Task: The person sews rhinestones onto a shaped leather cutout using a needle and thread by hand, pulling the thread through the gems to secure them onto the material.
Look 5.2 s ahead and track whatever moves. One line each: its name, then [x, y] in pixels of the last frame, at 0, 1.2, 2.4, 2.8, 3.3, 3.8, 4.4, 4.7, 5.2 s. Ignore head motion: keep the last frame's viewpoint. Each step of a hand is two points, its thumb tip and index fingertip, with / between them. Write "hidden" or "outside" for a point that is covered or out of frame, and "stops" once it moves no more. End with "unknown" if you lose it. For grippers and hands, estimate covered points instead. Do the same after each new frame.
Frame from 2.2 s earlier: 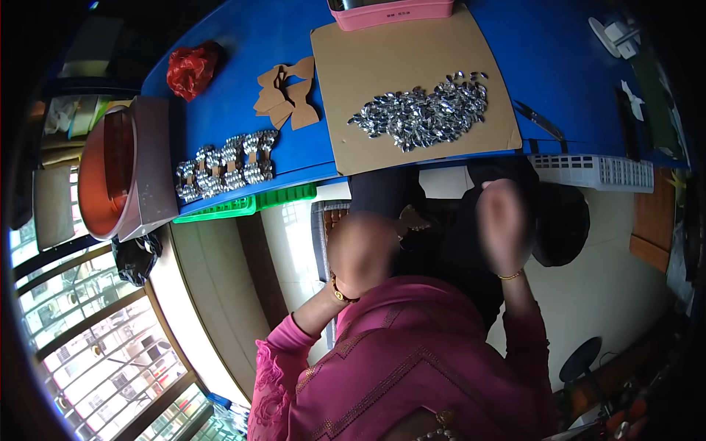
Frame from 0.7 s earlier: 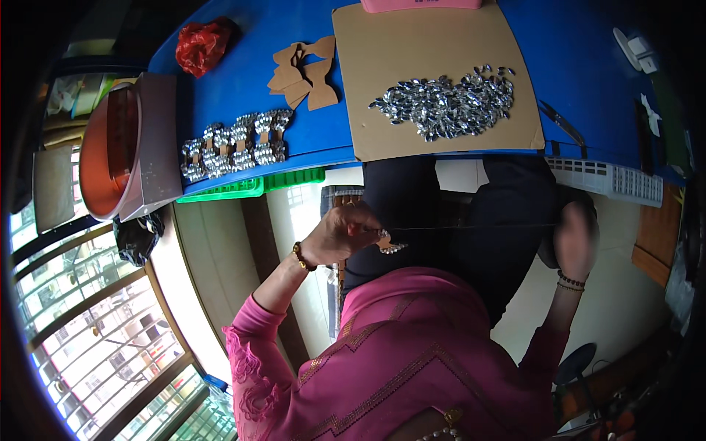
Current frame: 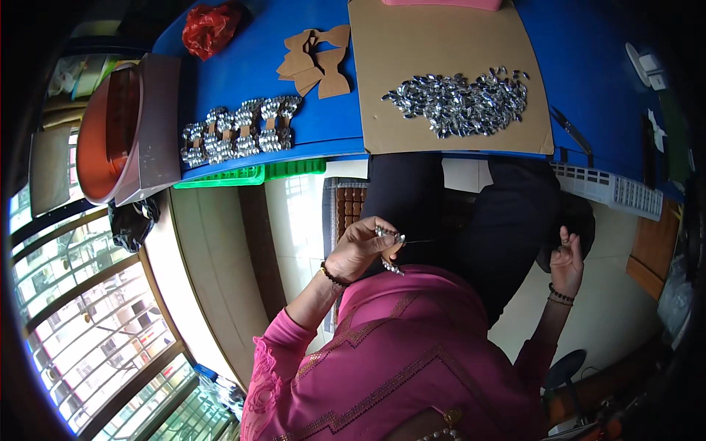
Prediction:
brown leather bow cutout with rhinestones: [390, 250] [415, 243] [418, 242] [415, 234] [412, 217] [407, 197] [416, 194] stops
sewing needle with thread: [561, 237] [429, 242] hidden [426, 229] [475, 205] [558, 210] [480, 169] [429, 148] [431, 152]
left hand: [391, 237]/[393, 230] [420, 240]/[416, 210] [423, 242]/[417, 210] [419, 233]/[409, 202] [399, 213]/[394, 185] [397, 197]/[401, 166] [381, 107]/[381, 102] [411, 148]/[416, 141] [417, 154]/[422, 146]
right hand: [577, 237]/[571, 231] [435, 247]/[437, 247] [431, 247]/[436, 236] [429, 237]/[432, 231] [500, 193]/[494, 189] [594, 197]/[587, 198] [464, 172]/[466, 172] [443, 157]/[439, 148] [441, 167]/[438, 153]

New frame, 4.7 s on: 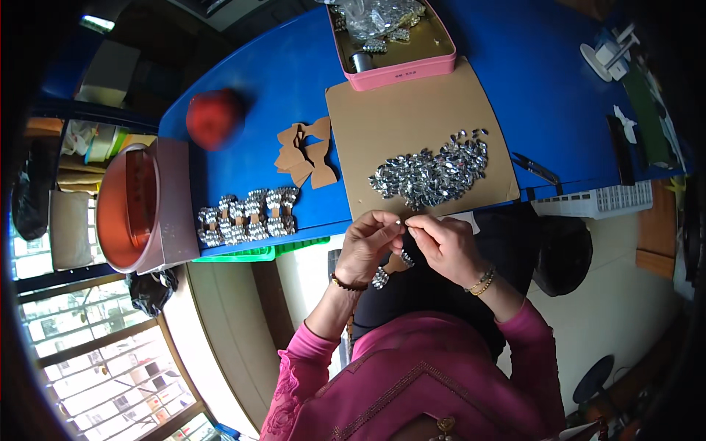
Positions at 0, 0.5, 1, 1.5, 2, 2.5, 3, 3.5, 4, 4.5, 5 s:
silver rhinestone: [398, 223] [404, 225] [403, 226] [415, 231] hidden hidden hidden hidden hidden hidden hidden
left hand: [392, 224]/[395, 217] [398, 228]/[401, 220] [399, 231]/[401, 224] [410, 238]/[412, 233] [384, 205]/[386, 196] [383, 201]/[388, 196] [397, 217]/[402, 211] [406, 225]/[411, 219] [389, 208]/[391, 200] [395, 214]/[395, 210] [397, 217]/[399, 215]

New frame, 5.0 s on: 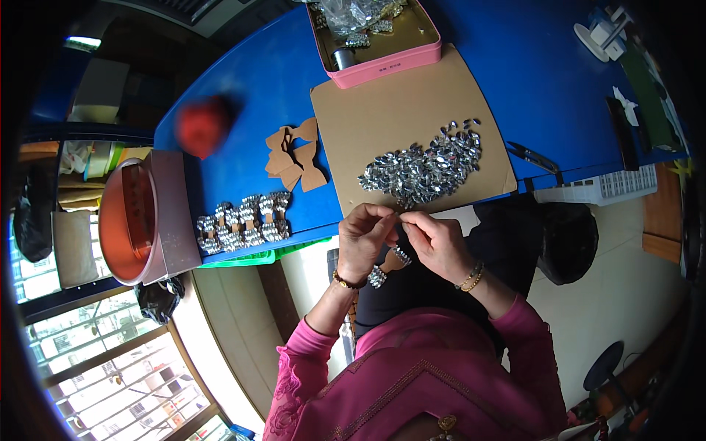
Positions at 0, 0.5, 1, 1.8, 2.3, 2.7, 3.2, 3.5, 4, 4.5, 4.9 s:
left hand: [389, 216]/[391, 213] [387, 217]/[389, 215] [406, 238]/[409, 235] [388, 201]/[389, 195] [395, 205]/[394, 204] [398, 219]/[396, 216] [397, 221]/[396, 218] [402, 230]/[407, 229] [397, 227]/[397, 227] [396, 226]/[397, 224] [398, 232]/[403, 228]
right hand: [409, 224]/[405, 216] [410, 225]/[404, 215] [413, 229]/[412, 233] [416, 224]/[419, 221] [414, 221]/[416, 218] [414, 225]/[411, 215] [414, 228]/[411, 218] [416, 226]/[414, 220] [417, 231]/[414, 228] stops

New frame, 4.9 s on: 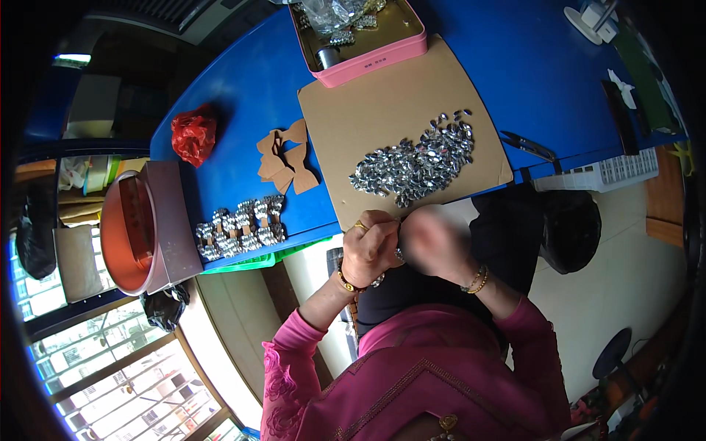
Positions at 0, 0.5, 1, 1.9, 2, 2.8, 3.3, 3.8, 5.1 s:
brown leather bow cutout with rhinestones: [392, 262] [392, 262] [392, 262] [392, 262] [392, 262] [392, 262] [392, 262] [392, 262] [378, 268]
left hand: [392, 230]/[396, 226] [405, 254]/[413, 249] [387, 204]/[392, 192] [396, 217]/[400, 214] [399, 221]/[403, 217] [380, 198]/[380, 192] [392, 219]/[393, 212] [393, 222]/[396, 215] [385, 282]/[395, 274]
right hand: [409, 230]/[408, 229] [414, 224]/[415, 224] [412, 225]/[414, 222] [409, 224]/[411, 217] [408, 224]/[410, 218] [410, 224]/[413, 223] [410, 226]/[405, 215] [411, 228]/[407, 219] [399, 266]/[405, 267]

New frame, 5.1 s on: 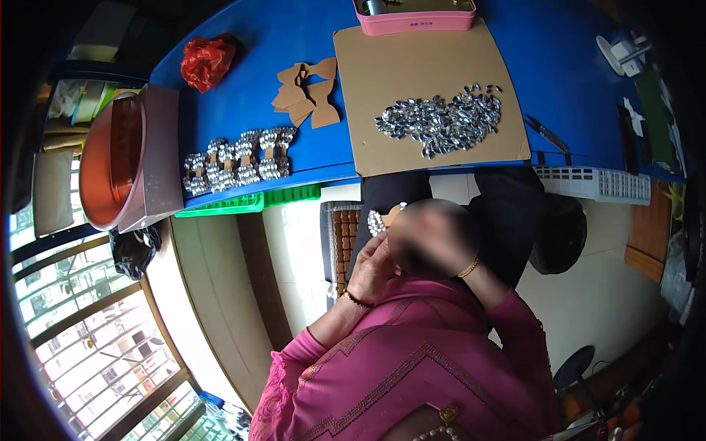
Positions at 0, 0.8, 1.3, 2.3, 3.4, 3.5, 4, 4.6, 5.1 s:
brown leather bow cutout with rhinestones: [387, 219] [389, 217] [391, 219] [415, 253] [385, 212] [370, 213] [391, 228] [402, 231] [403, 222]
sewing needle with thread: hidden [413, 220] [415, 218] [418, 213] [590, 191] [592, 185] [566, 210] [550, 223] [538, 232]
left hand: [389, 238]/[398, 232] [398, 226]/[400, 216] [400, 228]/[402, 218] [406, 238]/[415, 224] [384, 223]/[385, 208] [377, 216]/[379, 213] [383, 223]/[399, 230] [399, 235]/[405, 237] [400, 233]/[411, 227]
right hand: [404, 225]/[410, 227] [423, 225]/[422, 221] unknown

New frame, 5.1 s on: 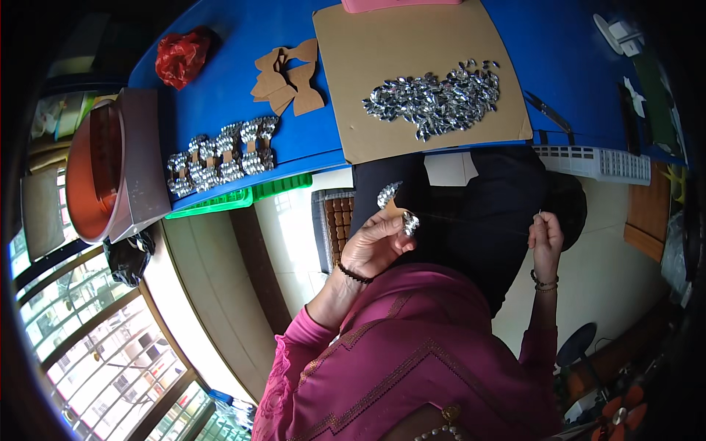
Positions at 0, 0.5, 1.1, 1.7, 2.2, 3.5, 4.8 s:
brown leather bow cutout with rhinestones: [397, 211] [401, 205] [416, 257] [415, 258] [429, 234] [408, 201] [408, 193]
sewing needle with thread: [539, 213] [502, 220] [432, 232] [432, 236] hidden [446, 228] [429, 203]
left hand: [395, 222]/[406, 214] [418, 230]/[420, 217] [422, 246]/[425, 239] [422, 249]/[426, 243] [425, 249]/[432, 237] [412, 209]/[415, 209] [421, 206]/[410, 207]
right hand: [539, 216]/[534, 219] [533, 208]/[530, 209] [450, 240]/[445, 235] [453, 244]/[450, 241] [447, 246]/[448, 245] [473, 226]/[472, 230] [435, 208]/[438, 208]

